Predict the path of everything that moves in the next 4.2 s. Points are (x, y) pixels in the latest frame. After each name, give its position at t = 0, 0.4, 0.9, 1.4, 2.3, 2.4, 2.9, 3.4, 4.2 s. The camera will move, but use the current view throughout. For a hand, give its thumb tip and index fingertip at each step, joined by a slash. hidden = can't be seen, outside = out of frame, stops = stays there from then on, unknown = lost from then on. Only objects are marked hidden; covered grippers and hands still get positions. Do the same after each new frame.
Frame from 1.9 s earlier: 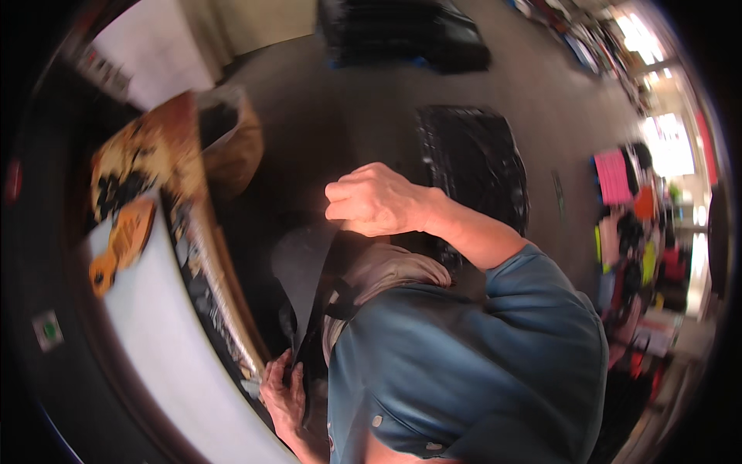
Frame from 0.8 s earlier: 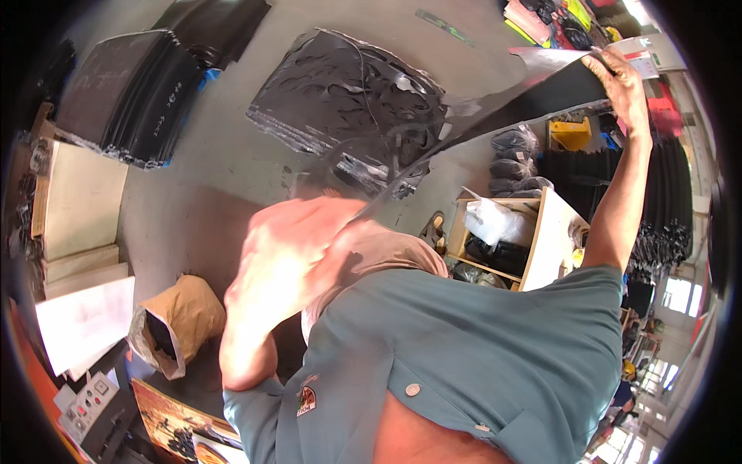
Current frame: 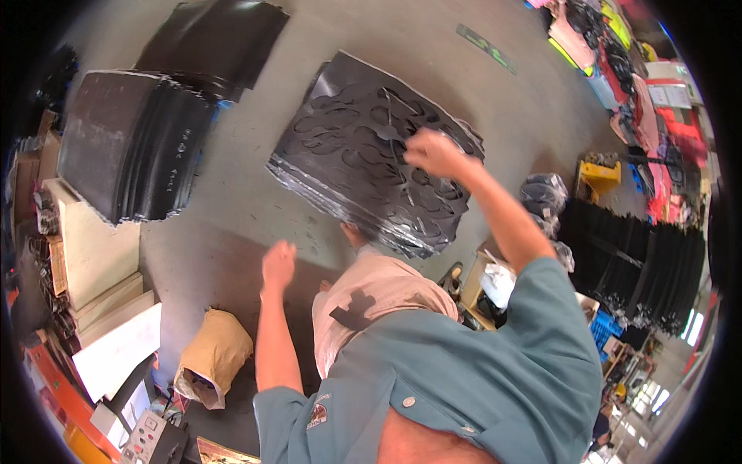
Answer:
large black rubber sheet: (104, 139) (104, 139) (104, 139) (104, 139) (96, 135) (95, 134) (97, 140) (78, 173) (44, 307)
left hand: (291, 247)/(285, 252) (268, 305)/(274, 311) (138, 200)/(139, 199) (97, 168)/(89, 174) (101, 153)/(90, 164) (101, 153)/(90, 163) (101, 160)/(95, 168) (81, 217)/(85, 216) (115, 361)/(115, 352)
right hand: (408, 157)/(414, 152) (376, 227)/(381, 226) (244, 163)/(252, 159) (112, 107)/(113, 103) (79, 116)/(78, 103) (78, 114)/(79, 104) (102, 120)/(102, 115) (76, 120)/(66, 110) unknown

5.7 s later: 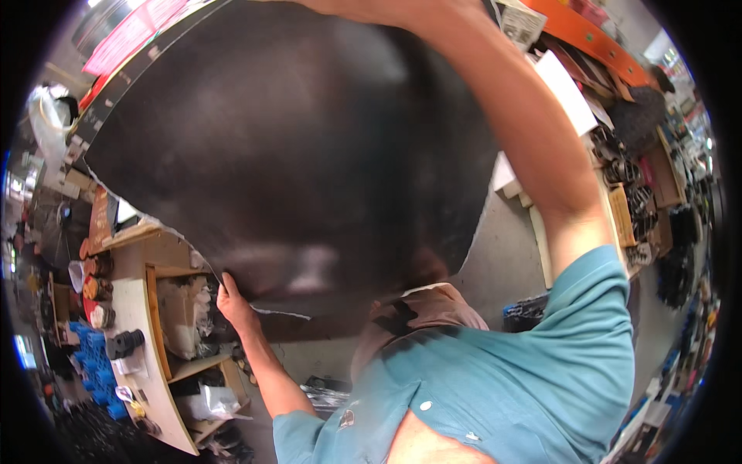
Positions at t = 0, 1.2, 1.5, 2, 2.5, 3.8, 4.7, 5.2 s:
large black rubber sheet: (307, 157) (235, 129) (229, 140) (219, 160) (218, 144) (253, 130) (266, 122) (255, 131)
orange sole-shaped cutting die: (318, 109) (318, 109) (318, 109) (318, 109) (318, 109) (332, 121) (416, 137) (417, 145)
left hand: (226, 273)/(235, 266) (151, 200)/(156, 205) (167, 161)/(163, 178) (159, 203)/(155, 201) (160, 168)/(157, 177) (178, 152)/(167, 146) (165, 151)/(156, 160) (161, 153)/(160, 159)
right hand: (291, 4)/outside (336, 148)/(348, 144) (322, 111)/(335, 108) (318, 188)/(340, 188) (302, 131)/(313, 133) (328, 146)/(327, 105) (365, 154)/(389, 136) (302, 158)/(327, 151)

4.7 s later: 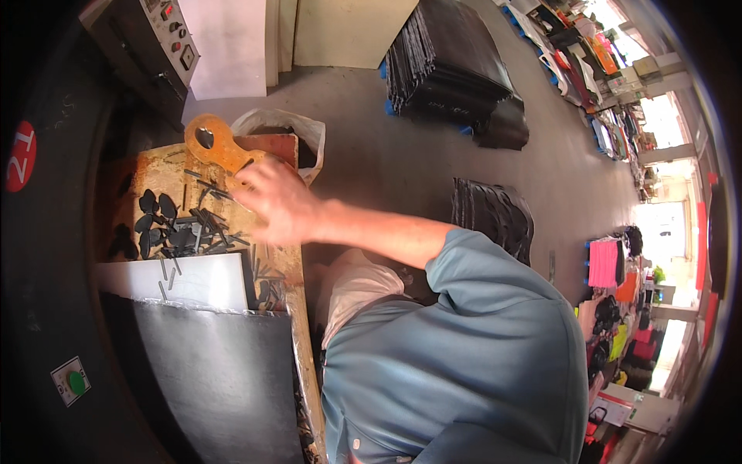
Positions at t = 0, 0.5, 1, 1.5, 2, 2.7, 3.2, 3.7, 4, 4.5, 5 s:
large black rubber sheet: (215, 377) (224, 390) (221, 388) (223, 424) (210, 367) (205, 370) (213, 357) (217, 373) stops
orange sole-shaped cutting die: (241, 162) (253, 164) (253, 164) (253, 164) (253, 164) (253, 164) (245, 161) (250, 163) (211, 377) (224, 460) (226, 458)
left hand: outside outside outside outside outside outside (253, 463)/outside outside outside outside outside
right hand: (255, 236)/(235, 200) (253, 322)/(242, 288) (198, 289)/(195, 258) (163, 342)/(162, 329) (164, 258)/(166, 240) (167, 283)/(149, 260) (253, 194)/(233, 143) (269, 188)/(243, 150) (269, 388)/(209, 364) (260, 463)/outside (267, 461)/(233, 463)

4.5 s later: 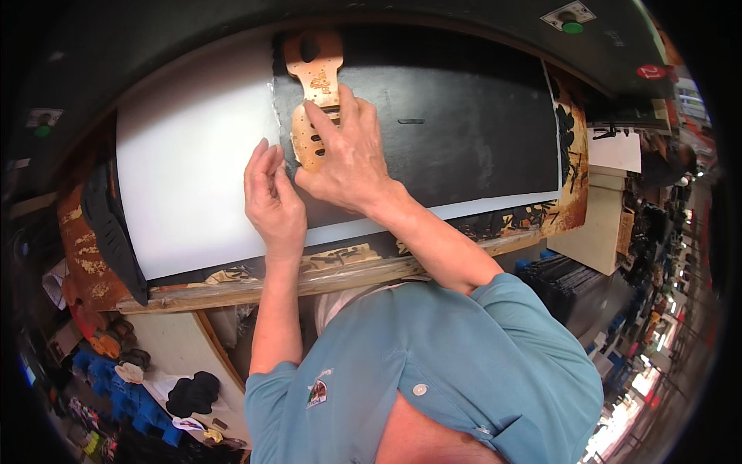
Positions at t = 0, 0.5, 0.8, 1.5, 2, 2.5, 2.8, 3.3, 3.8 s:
orange sole-shaped cutting die: (318, 104) (316, 109) (306, 141) (306, 141) (306, 141) (306, 141) (306, 141) (319, 105) (370, 107)
sliding press table with white cutting board: (336, 162) (336, 162) (339, 171) (361, 161) (351, 157) (350, 168) (337, 174) (333, 154) (333, 154)
left hand: (278, 169)/(272, 147) (281, 170)/(280, 150) (282, 198)/(278, 181) (337, 232)/(327, 245) (339, 222)/(328, 238) (340, 225)/(329, 239) (344, 238)/(340, 236) (295, 180)/(287, 147) (411, 200)/(371, 138)
right hand: (307, 166)/(310, 105) (314, 179)/(318, 121) (382, 142)/(386, 111) (560, 147)/(558, 150) (479, 191)/(481, 194) (480, 198)/(480, 199) (463, 194)/(463, 192) (317, 172)/(322, 108) (394, 171)/(379, 113)

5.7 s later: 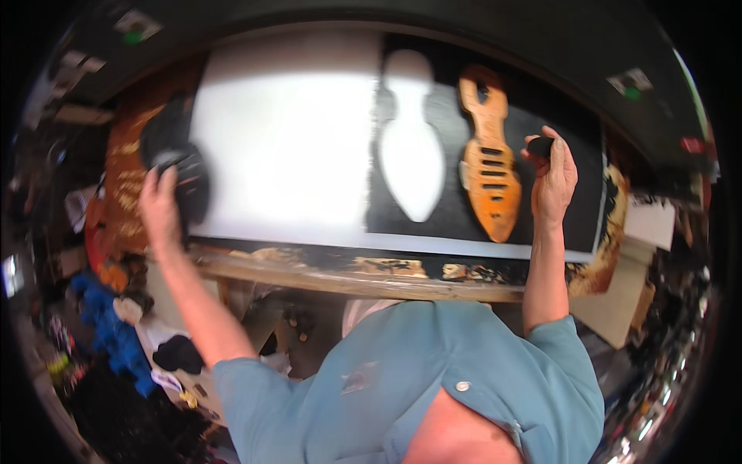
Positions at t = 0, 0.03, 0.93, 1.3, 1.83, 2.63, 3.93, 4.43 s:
orange sole-shaped cutting die: (489, 153) (489, 153) (471, 140) (465, 138) (452, 186) hidden (497, 157) (498, 159)
sliding press table with white cutting board: (388, 162) (388, 162) (388, 162) (430, 186) (426, 206) (430, 202) (415, 175) (415, 175)
black slotted rubber sole piece: (185, 186) (177, 197) (153, 169) stops
left hand: (175, 172)/(175, 160) (166, 176)/(164, 164) (320, 147)/(313, 125) (365, 222)/(370, 221) (405, 252)/(395, 257) (410, 246)/(395, 251) (497, 228)/(480, 168) (451, 200)/(450, 187)
right hand: (558, 144)/(540, 131) (569, 150)/(554, 138) (450, 191)/(473, 151) (437, 187)/(466, 144) (613, 222)/(609, 220) (515, 253)/(516, 254) (509, 204)/(508, 159) (522, 204)/(508, 160)

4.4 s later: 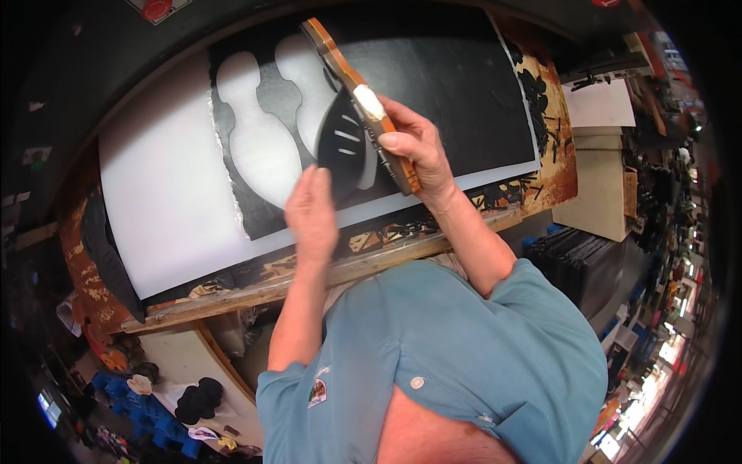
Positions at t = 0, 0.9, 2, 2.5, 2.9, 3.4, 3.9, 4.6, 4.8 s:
orange sole-shaped cutting die: (364, 107) (423, 118) (442, 119) (420, 107) (389, 78) (383, 104) (383, 104) hidden hidden
sliding press table with white cutting board: (319, 157) (319, 157) (319, 157) (319, 157) (319, 157) (338, 165) (339, 189) (365, 186) (363, 191)
black slotted rubber sole piece: (342, 139) (278, 158) (114, 266) (106, 261) stops
left hand: (323, 173)/(324, 159) (252, 165)/(257, 163) (98, 275)/(92, 277) (209, 170)/(195, 149) (210, 169)/(196, 149) (248, 220)/(254, 213) (328, 242)/(327, 243) (325, 226)/(313, 235) (325, 226)/(311, 237)
right hand: (382, 143)/(365, 102) (400, 144)/(416, 98) (519, 67)/(518, 65) (417, 173)/(435, 114) (385, 133)/(397, 82) (472, 103)/(479, 83) (531, 86)/(525, 89) (464, 192)/(466, 194) (462, 195)/(464, 196)

